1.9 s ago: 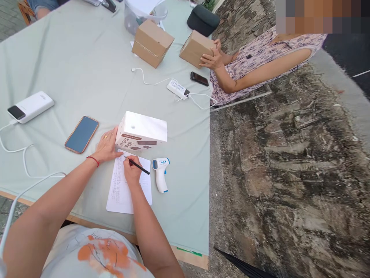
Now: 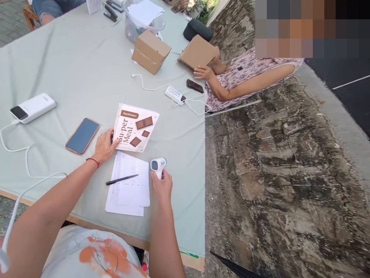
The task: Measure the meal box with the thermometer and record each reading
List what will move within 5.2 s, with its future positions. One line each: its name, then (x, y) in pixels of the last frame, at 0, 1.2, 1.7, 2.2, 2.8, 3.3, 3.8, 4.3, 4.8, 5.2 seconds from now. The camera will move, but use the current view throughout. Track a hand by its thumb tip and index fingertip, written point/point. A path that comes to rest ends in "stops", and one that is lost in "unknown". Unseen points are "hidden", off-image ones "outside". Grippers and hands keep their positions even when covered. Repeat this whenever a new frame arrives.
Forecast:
white Super Meal box: (135, 128) (136, 128) (136, 128) (140, 129) (142, 134) stops
white and blue infrared thermometer: (158, 168) (136, 156) (147, 162) (158, 165) (161, 174) stops
black pen: (122, 179) (122, 179) (122, 179) (122, 179) (120, 178) (143, 170) (138, 167) stops
left hand: (119, 139)/(115, 131) (119, 139)/(116, 130) (119, 138)/(116, 130) (124, 144)/(118, 130) (122, 150)/(120, 130) (120, 152)/(120, 130) stops
right hand: (152, 171)/(156, 169) (132, 159)/(133, 155) (143, 163)/(139, 163) (151, 169)/(157, 164) (129, 176)/(126, 171) (131, 163)/(131, 162) (127, 161)/(126, 162) stops

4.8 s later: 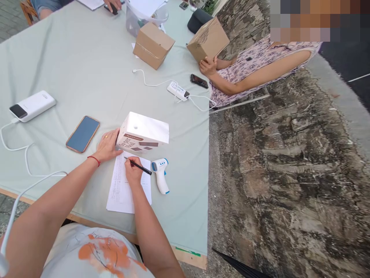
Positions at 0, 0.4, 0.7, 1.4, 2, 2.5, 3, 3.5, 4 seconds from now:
black pen: (138, 166) (139, 166) (139, 166) (141, 166) (141, 167) (137, 172) (136, 163) (142, 166) (126, 173)
right hand: (128, 160)/(127, 161) (128, 160)/(127, 161) (128, 160)/(128, 161) (130, 160)/(130, 161) (131, 160)/(130, 161) (135, 164)/(133, 161) (132, 158)/(135, 151) (137, 160)/(141, 154) (132, 175)/(130, 166)

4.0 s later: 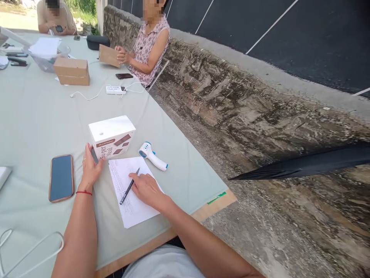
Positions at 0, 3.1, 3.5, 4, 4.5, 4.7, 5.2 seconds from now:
white and blue infrared thermometer: (152, 156) (148, 158) (155, 164) stops
black pen: (130, 186) (134, 194) (133, 190) (148, 168) stops
left hand: (106, 157)/(89, 142) (112, 167)/(92, 146) (117, 173)/(93, 148) (119, 173)/(96, 148) stops
right hand: (136, 184)/(129, 177) (149, 173)/(147, 163) (140, 186)/(138, 187) (131, 170)/(132, 169) (129, 173)/(130, 174) stops

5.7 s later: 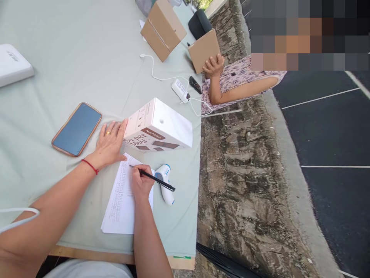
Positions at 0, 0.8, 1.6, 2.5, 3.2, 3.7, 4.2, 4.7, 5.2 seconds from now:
white Super Meal box: (157, 127) (157, 127) (157, 127) (154, 122) (152, 122) (153, 121) (153, 120) (152, 120) (156, 125)
white and blue infrared thermometer: (165, 182) (165, 182) (165, 182) (165, 182) (167, 171) (149, 158) (149, 159) (151, 169) (166, 177)
black pen: (153, 178) (153, 177) (154, 179) (126, 190) stops
left hand: (124, 158)/(127, 119) (124, 158)/(128, 119) (126, 156)/(127, 119) (131, 134)/(124, 113) (128, 130)/(126, 117) (128, 131)/(127, 117) (129, 132)/(127, 118) (131, 138)/(126, 118) (130, 142)/(129, 116)
right hand: (136, 168)/(135, 170) (136, 168)/(136, 170) (138, 169)/(137, 171) (141, 184)/(136, 177) (157, 173)/(155, 174) (143, 160)/(139, 159) (142, 159)/(138, 158) (143, 173)/(141, 174) (157, 183)/(162, 176)

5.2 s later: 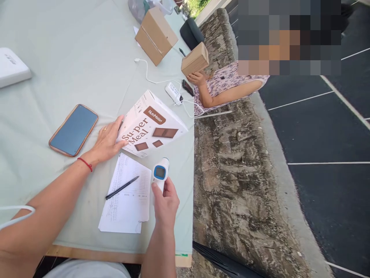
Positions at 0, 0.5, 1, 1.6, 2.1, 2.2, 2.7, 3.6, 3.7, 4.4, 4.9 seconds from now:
white and blue infrared thermometer: (160, 175) (157, 177) (157, 185) stops
black pen: (122, 188) (122, 188) (163, 183) (149, 181) stops
left hand: (126, 142)/(125, 117) (123, 153)/(125, 119) (123, 159)/(125, 121) stops
right hand: (153, 182)/(158, 175) (148, 184)/(151, 177) (140, 178)/(140, 180) (131, 170)/(129, 170) stops

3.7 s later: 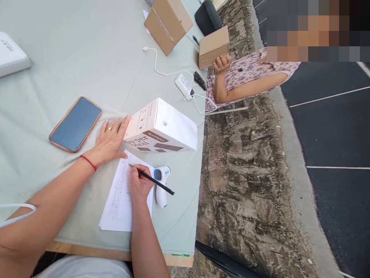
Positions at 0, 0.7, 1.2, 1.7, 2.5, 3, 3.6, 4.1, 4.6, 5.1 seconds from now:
white Super Meal box: (160, 127) (160, 127) (160, 127) (160, 127) (158, 116) (157, 116) stops
white and blue infrared thermometer: (161, 184) (161, 184) (161, 184) (161, 184) (161, 184) (166, 176) (154, 154) (154, 154) (150, 158) (176, 182)
black pen: (152, 179) (153, 179) (153, 180) (154, 179) (122, 188) stops
left hand: (126, 156)/(130, 116) (125, 156)/(130, 116) (126, 156)/(130, 116) (127, 153)/(130, 116) (133, 137)/(128, 113) (131, 131)/(125, 113) stops
right hand: (134, 169)/(132, 168) (135, 168)/(133, 168) (136, 169)/(134, 169) (135, 169)/(134, 169) (139, 183)/(135, 171) (157, 178)/(157, 177) (150, 157)/(145, 153) (151, 156)/(145, 153) (145, 160)/(143, 156) (164, 186)/(162, 180)

